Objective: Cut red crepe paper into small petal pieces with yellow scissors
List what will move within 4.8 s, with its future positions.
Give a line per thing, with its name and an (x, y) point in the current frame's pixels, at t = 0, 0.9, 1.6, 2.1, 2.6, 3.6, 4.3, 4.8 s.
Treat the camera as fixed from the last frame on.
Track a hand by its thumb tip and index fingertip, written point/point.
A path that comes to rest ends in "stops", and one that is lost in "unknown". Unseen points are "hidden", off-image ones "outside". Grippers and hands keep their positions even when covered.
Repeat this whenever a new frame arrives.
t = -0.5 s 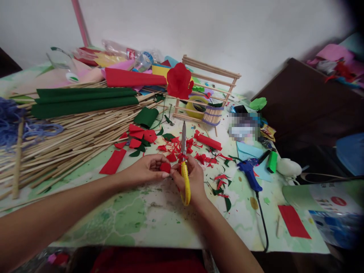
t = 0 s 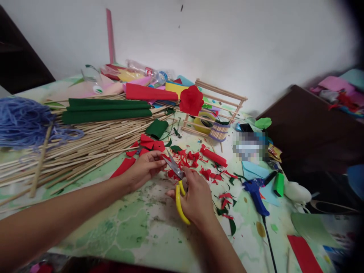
yellow-handled scissors: (181, 184) (180, 184) (180, 184) (180, 184) (180, 184) (180, 183) (180, 182) (188, 176)
small red crepe paper piece: (166, 158) (165, 158) (164, 156) (163, 156) (163, 156) (163, 155) (164, 159) (175, 179)
left hand: (168, 162)/(167, 157) (169, 163)/(169, 158) (169, 161)/(169, 159) (167, 159)/(165, 158) (166, 158)/(163, 159) (166, 158)/(163, 159) (168, 162)/(165, 163) (176, 181)/(172, 177)
right hand: (171, 187)/(182, 168) (167, 189)/(180, 170) (170, 188)/(177, 181) (174, 188)/(179, 184) (172, 188)/(178, 185) (174, 188)/(180, 187) (175, 187)/(179, 184) (175, 185)/(181, 171)

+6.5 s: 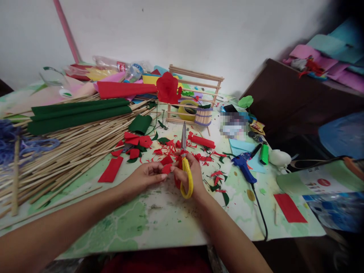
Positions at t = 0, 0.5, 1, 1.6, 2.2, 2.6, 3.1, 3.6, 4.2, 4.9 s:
yellow-handled scissors: (184, 159) (179, 160) (182, 159) (173, 166) (168, 172) stops
small red crepe paper piece: (167, 169) (165, 173) (165, 171) (155, 155) (146, 150) (147, 149) (147, 150) (147, 149) (145, 147) (145, 146)
left hand: (168, 176)/(166, 176) (166, 172)/(165, 172) (166, 172)/(164, 171) (156, 160)/(153, 153) (148, 152)/(144, 147) (149, 153)/(146, 147) (150, 153)/(147, 148) (150, 152)/(147, 147) (150, 151)/(147, 145) (149, 148)/(147, 145)
right hand: (171, 168)/(176, 157) (167, 172)/(172, 159) (169, 170)/(174, 159) (167, 172)/(172, 158) (158, 178)/(169, 160) (158, 177)/(168, 160) (158, 177)/(166, 161) (157, 178)/(166, 165) (162, 176)/(167, 171) (165, 176)/(169, 174)

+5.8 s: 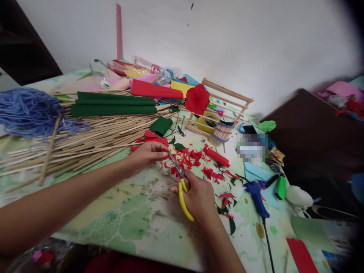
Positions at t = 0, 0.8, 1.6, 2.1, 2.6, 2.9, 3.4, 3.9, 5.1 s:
yellow-handled scissors: (183, 180) (182, 180) (182, 180) (182, 180) (182, 180) (182, 180) (182, 180) (182, 180) (191, 172)
right hand: (176, 184)/(182, 180) (176, 185)/(182, 183) (174, 184)/(182, 182) (175, 184)/(182, 182) (176, 185)/(182, 172) (176, 185)/(182, 176) (177, 184)/(182, 180) (177, 185)/(182, 183) (188, 174)/(194, 169)

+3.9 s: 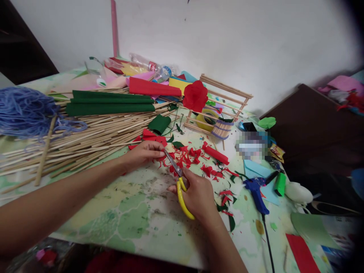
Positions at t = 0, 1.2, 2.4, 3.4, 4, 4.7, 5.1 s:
yellow-handled scissors: (180, 178) (190, 170) (196, 172) (192, 173) (194, 176) (189, 181) (188, 182)
small red crepe paper piece: (163, 151) (166, 151) (180, 173) (176, 183) (171, 162) (169, 158) (167, 157)
left hand: (166, 155)/(165, 155) (168, 152)/(165, 151) (177, 176)/(173, 176) (178, 182)/(175, 181) (171, 167)/(171, 159) (168, 162)/(166, 156) (166, 161)/(166, 156)
right hand: (176, 183)/(181, 181) (186, 172)/(193, 167) (185, 180)/(192, 165) (180, 181)/(186, 165) (190, 180)/(195, 167) (182, 186)/(189, 177) (182, 186)/(190, 179)

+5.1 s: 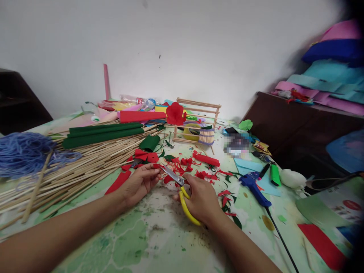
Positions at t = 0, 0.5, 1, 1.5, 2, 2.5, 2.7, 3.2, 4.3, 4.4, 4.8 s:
left hand: (158, 172)/(157, 166) (162, 175)/(163, 167) (163, 176)/(163, 170) (164, 176)/(164, 171) (164, 176)/(164, 171) (164, 176)/(164, 173) (164, 174)/(164, 172) stops
right hand: (177, 193)/(184, 185) (174, 195)/(182, 185) (174, 196)/(181, 182) (173, 196)/(181, 181) (173, 196)/(181, 185) (174, 197)/(180, 187) (174, 196)/(180, 187) (174, 197)/(181, 189) (177, 195)/(181, 179) stops

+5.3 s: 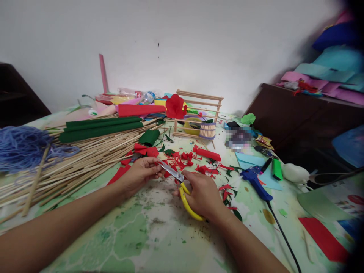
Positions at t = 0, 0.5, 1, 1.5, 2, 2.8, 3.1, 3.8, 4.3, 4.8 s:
right hand: (176, 189)/(181, 177) (178, 189)/(182, 180) (177, 188)/(183, 183) (176, 189)/(183, 184) (176, 189)/(183, 184) (178, 188)/(184, 184) (177, 188)/(183, 183) stops

